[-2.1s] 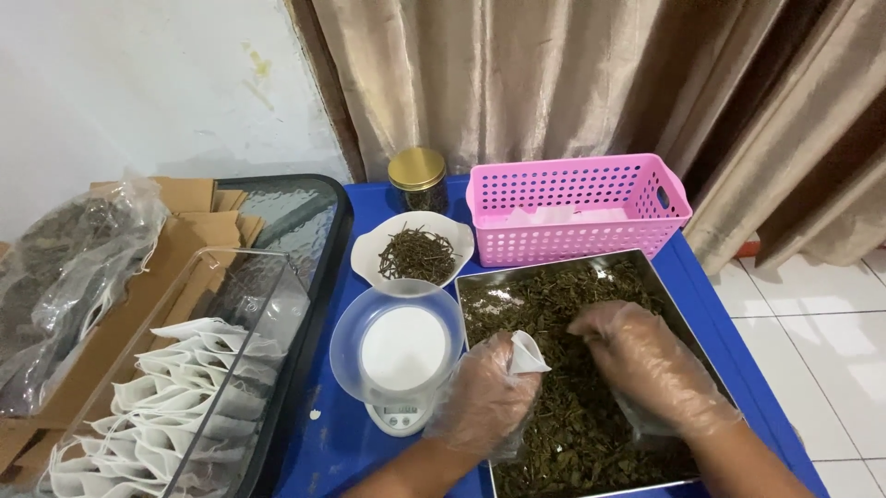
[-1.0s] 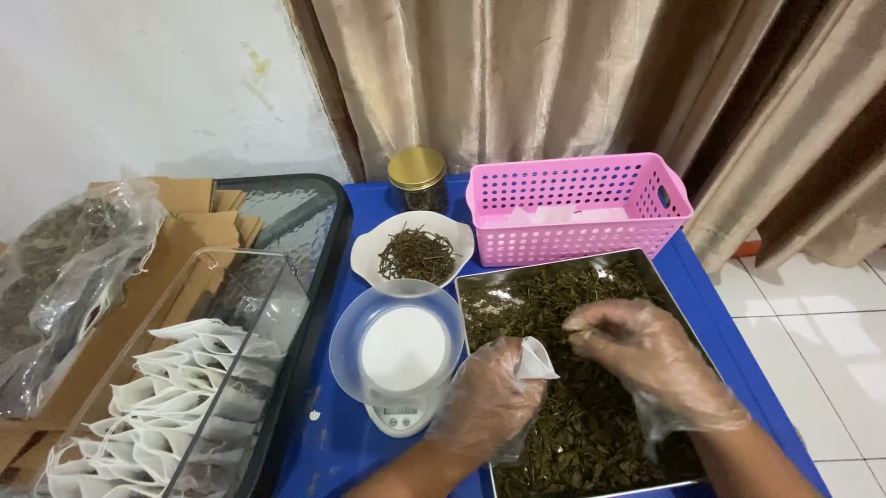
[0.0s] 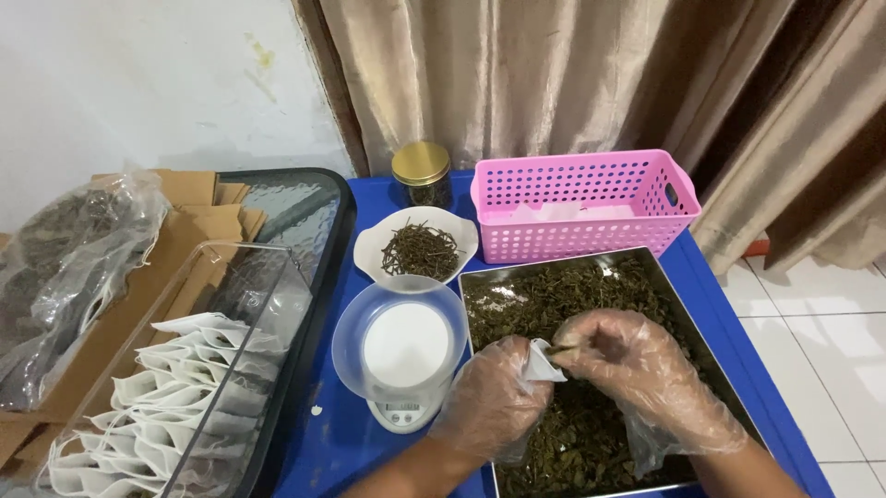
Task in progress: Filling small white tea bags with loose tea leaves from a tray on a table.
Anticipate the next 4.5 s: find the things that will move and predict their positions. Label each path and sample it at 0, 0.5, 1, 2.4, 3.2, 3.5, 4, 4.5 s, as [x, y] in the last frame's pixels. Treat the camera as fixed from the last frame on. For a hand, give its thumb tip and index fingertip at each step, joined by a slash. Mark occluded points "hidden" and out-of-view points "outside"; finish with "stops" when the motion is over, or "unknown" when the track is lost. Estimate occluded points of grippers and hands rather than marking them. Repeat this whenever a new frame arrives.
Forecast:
small white tea bag: [541, 364] [543, 362] [541, 366] [556, 351] [547, 359] [551, 348] stops
left hand: [538, 374]/[536, 370] [538, 377]/[536, 371] [541, 371]/[534, 372] [544, 358]/[542, 343] [527, 363]/[546, 361] [530, 346]/[537, 353] [520, 351]/[531, 346] [514, 363]/[534, 360]
right hand: [557, 358]/[563, 351] [568, 345]/[561, 347] [565, 361]/[564, 371] [579, 349]/[554, 350] [573, 340]/[553, 362] [574, 338]/[581, 353] [551, 391]/[538, 394] [569, 365]/[558, 375]

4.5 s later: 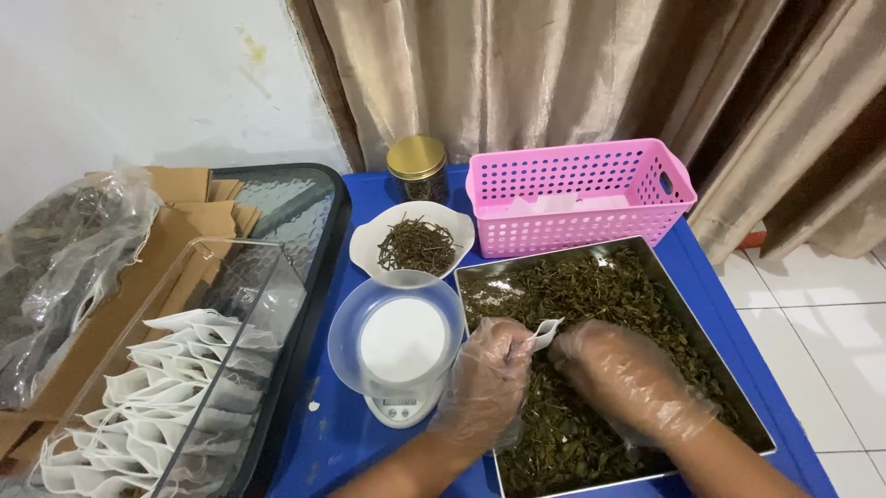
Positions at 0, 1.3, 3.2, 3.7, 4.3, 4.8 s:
left hand: [509, 355]/[529, 352] [538, 345]/[540, 351] [523, 337]/[527, 346] [529, 339]/[531, 346] [528, 357]/[538, 357] [523, 368]/[539, 360]
right hand: [564, 357]/[554, 367] [572, 341]/[556, 332] [583, 375]/[599, 378] [588, 314]/[581, 322] [574, 315]/[569, 310] [569, 332]/[556, 317]

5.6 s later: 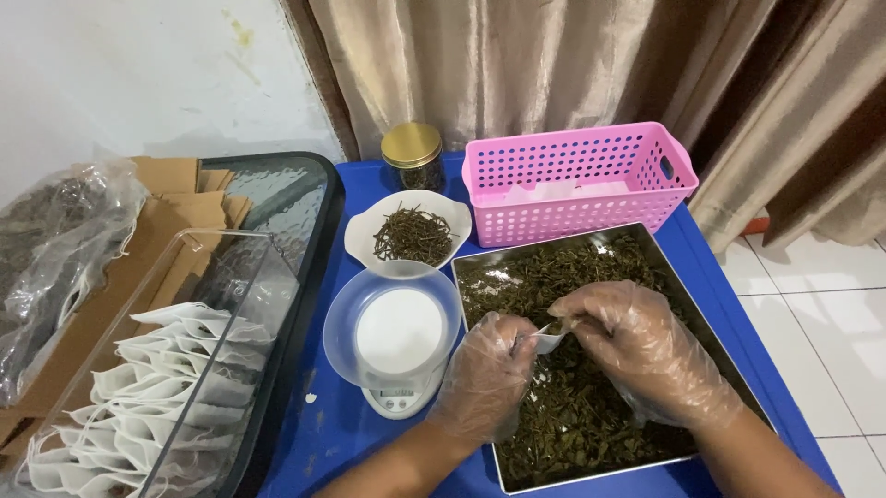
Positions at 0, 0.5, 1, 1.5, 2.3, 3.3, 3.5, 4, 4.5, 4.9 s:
small white tea bag: [548, 338] [548, 335] [542, 341] [542, 352] [537, 339] [565, 372] [569, 394] [560, 360] [552, 356] [550, 355]
left hand: [518, 359]/[533, 345] [531, 332]/[534, 339] [531, 331]/[536, 346] [527, 341]/[541, 340] [553, 343]/[547, 345] [566, 379]/[558, 376] [565, 396]/[560, 402] [568, 371]/[558, 357] stops
right hand: [569, 322]/[553, 309] [575, 315]/[559, 311] [564, 338]/[550, 334] [538, 366]/[541, 367] [567, 331]/[560, 330] [620, 306]/[598, 301] [622, 307]/[603, 301] [594, 329]/[590, 329] [578, 335]/[577, 339] [578, 337]/[573, 342]

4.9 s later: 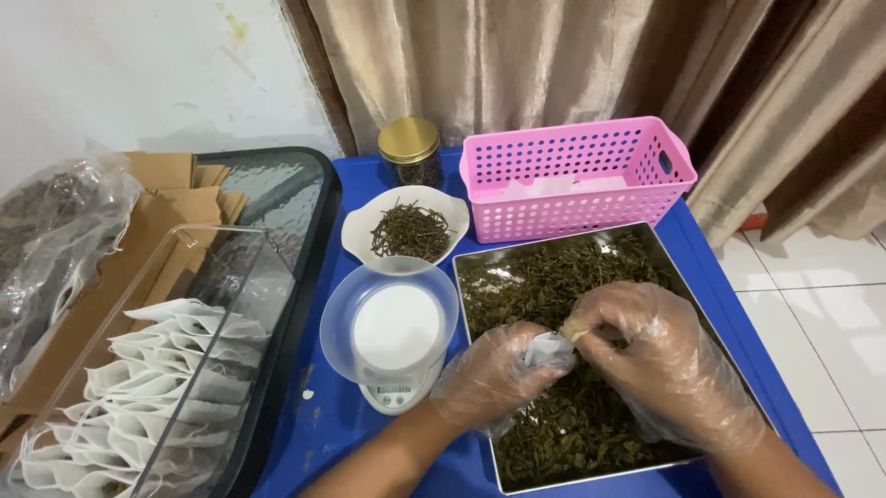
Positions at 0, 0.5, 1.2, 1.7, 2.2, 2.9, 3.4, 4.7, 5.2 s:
small white tea bag: [548, 351] [547, 355] [565, 366] [563, 358] [553, 352] [552, 339] [536, 348] [537, 331] [528, 325]
left hand: [566, 367]/[558, 353] [569, 365]/[553, 362] [569, 372]/[558, 358] [564, 368]/[551, 355] [564, 354]/[557, 361] [535, 330]/[539, 336] [534, 332]/[540, 337] [542, 344]/[531, 311] [543, 335]/[541, 308]
right hand: [576, 333]/[571, 338] [565, 342]/[566, 352] [721, 307]/[681, 268] [708, 339]/[708, 335] [573, 361]/[564, 349] [572, 331]/[566, 343] [540, 384]/[521, 355] [579, 332]/[586, 356] [594, 349]/[584, 360]

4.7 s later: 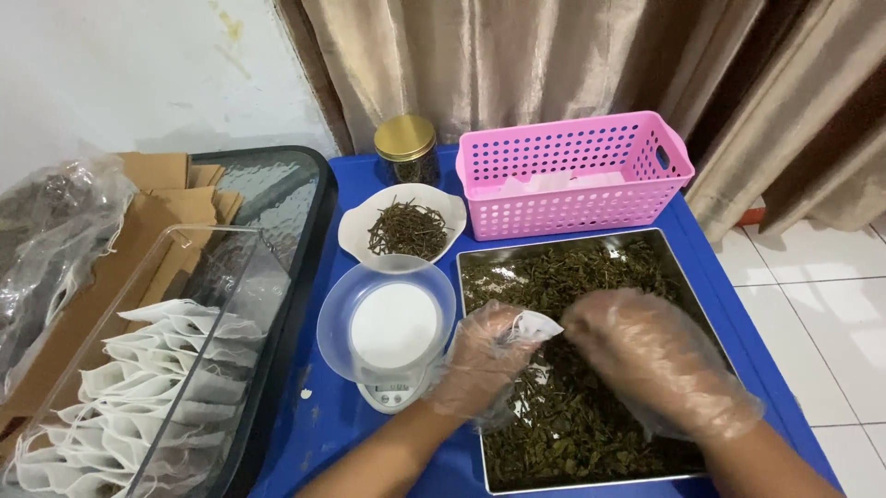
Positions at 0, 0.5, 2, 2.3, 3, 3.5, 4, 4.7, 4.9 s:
left hand: [538, 341]/[526, 308] [538, 331]/[536, 304] [518, 353]/[548, 319] [522, 353]/[548, 324] [528, 350]/[552, 329] [530, 354]/[550, 327] [537, 356]/[554, 324] [544, 334]/[545, 322] [540, 337]/[543, 319]
right hand: [574, 328]/[581, 352] [590, 345]/[579, 356] [564, 317]/[557, 309] [558, 319]/[551, 308] [559, 330]/[553, 322] [556, 333]/[539, 321] [560, 317]/[557, 314] [575, 318]/[551, 315] [570, 322]/[546, 322]

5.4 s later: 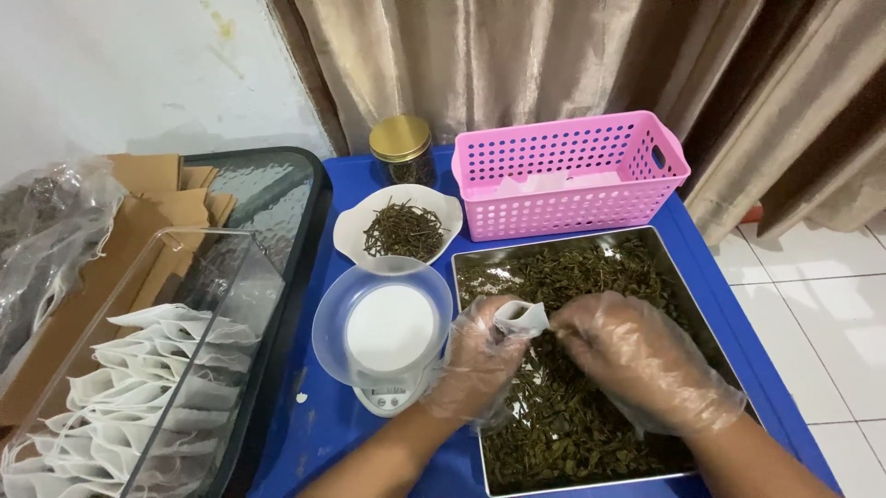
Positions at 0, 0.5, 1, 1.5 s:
small white tea bag: [522, 320] [518, 314] [528, 322] [538, 336]
left hand: [529, 329]/[525, 301] [528, 329]/[520, 296] [534, 331]/[543, 310] [537, 345]/[552, 331]
right hand: [568, 333]/[555, 336] [584, 356]/[552, 357] [589, 292]/[581, 281] [561, 314]/[556, 307]

